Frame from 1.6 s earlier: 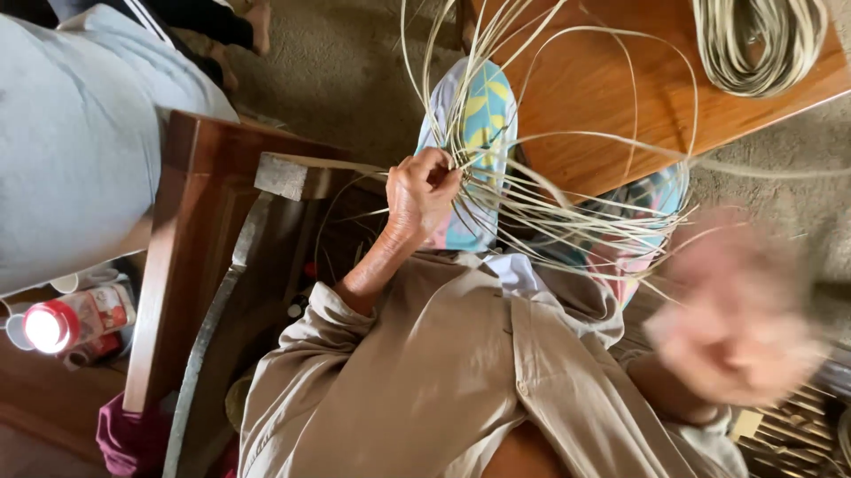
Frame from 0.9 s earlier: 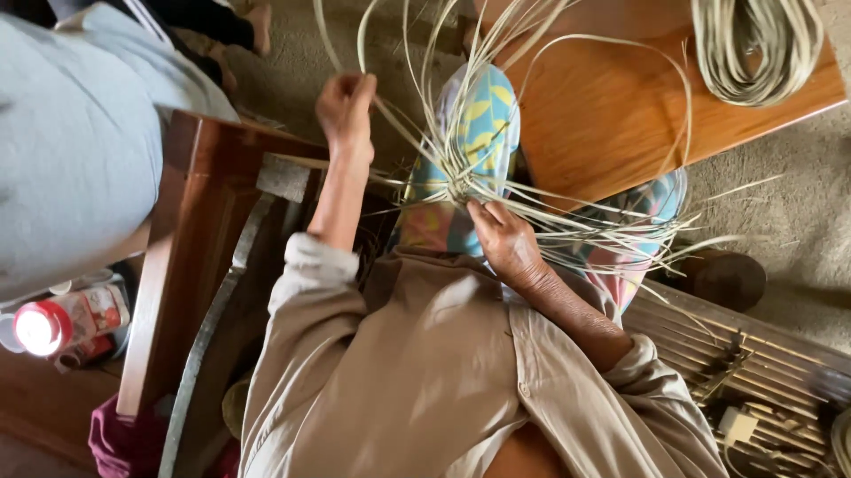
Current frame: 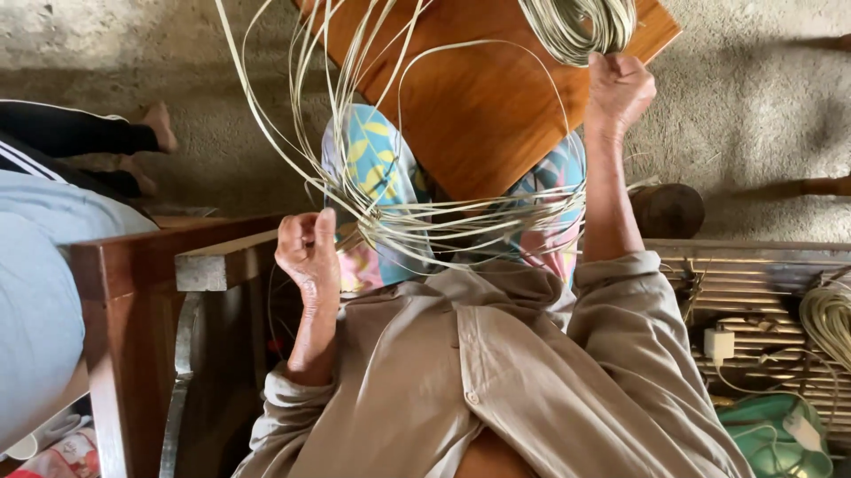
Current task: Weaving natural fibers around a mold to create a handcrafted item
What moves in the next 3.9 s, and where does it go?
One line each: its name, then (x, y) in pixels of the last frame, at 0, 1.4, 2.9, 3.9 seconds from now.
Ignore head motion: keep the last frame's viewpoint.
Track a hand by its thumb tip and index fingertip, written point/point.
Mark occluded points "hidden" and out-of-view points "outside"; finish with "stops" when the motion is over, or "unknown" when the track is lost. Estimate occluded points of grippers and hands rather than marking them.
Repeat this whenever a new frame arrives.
left hand: (327, 211)/(324, 227) (298, 208)/(308, 223) (301, 210)/(313, 223) (311, 205)/(317, 216)
right hand: (593, 53)/(594, 67) (593, 66)/(603, 80) (577, 73)/(590, 73) unknown

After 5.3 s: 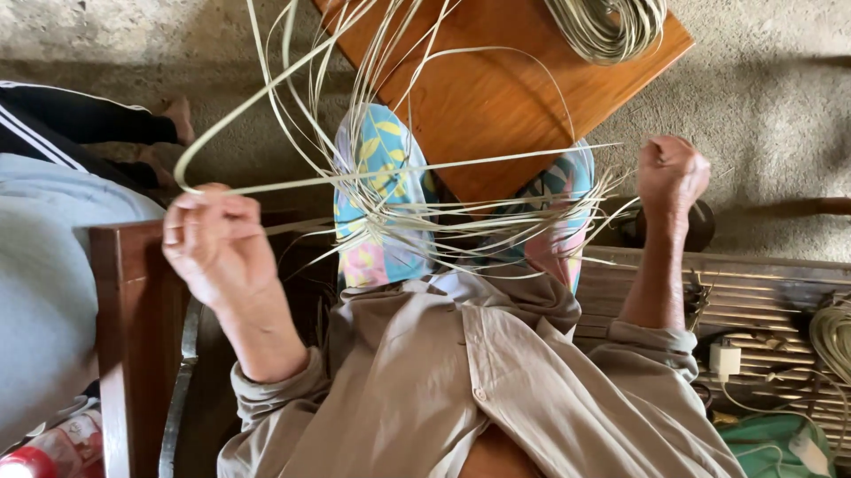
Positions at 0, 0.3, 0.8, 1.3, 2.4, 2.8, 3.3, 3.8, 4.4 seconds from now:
single long pale fiber strip: (253, 190) (224, 157) (421, 192) (459, 208) (512, 179) (476, 193) (457, 181) (419, 207) (430, 186)
left hand: (223, 200)/(209, 205) (382, 221)/(397, 220) (401, 183)/(403, 173) (417, 217)/(405, 228) (437, 222)/(438, 229) (443, 233)/(442, 243) (407, 229)/(407, 246) (408, 210)/(411, 211) (375, 232)/(377, 242)
right hand: (656, 140)/(644, 159) (536, 198)/(534, 203) (493, 211)/(494, 217) (568, 178)/(562, 189) (458, 199)/(455, 208) (516, 136)/(506, 149) (527, 150)/(523, 128) (419, 207)/(421, 208) (514, 125)/(511, 127)

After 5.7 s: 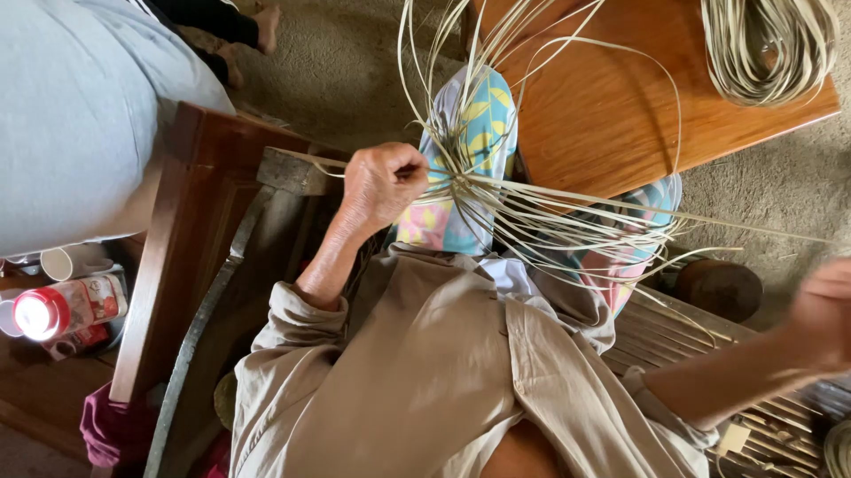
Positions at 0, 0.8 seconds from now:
single long pale fiber strip: (598, 200) (614, 138)
left hand: (422, 171)/(426, 171) (485, 199)/(481, 205)
right hand: outside (574, 238)/(571, 249)

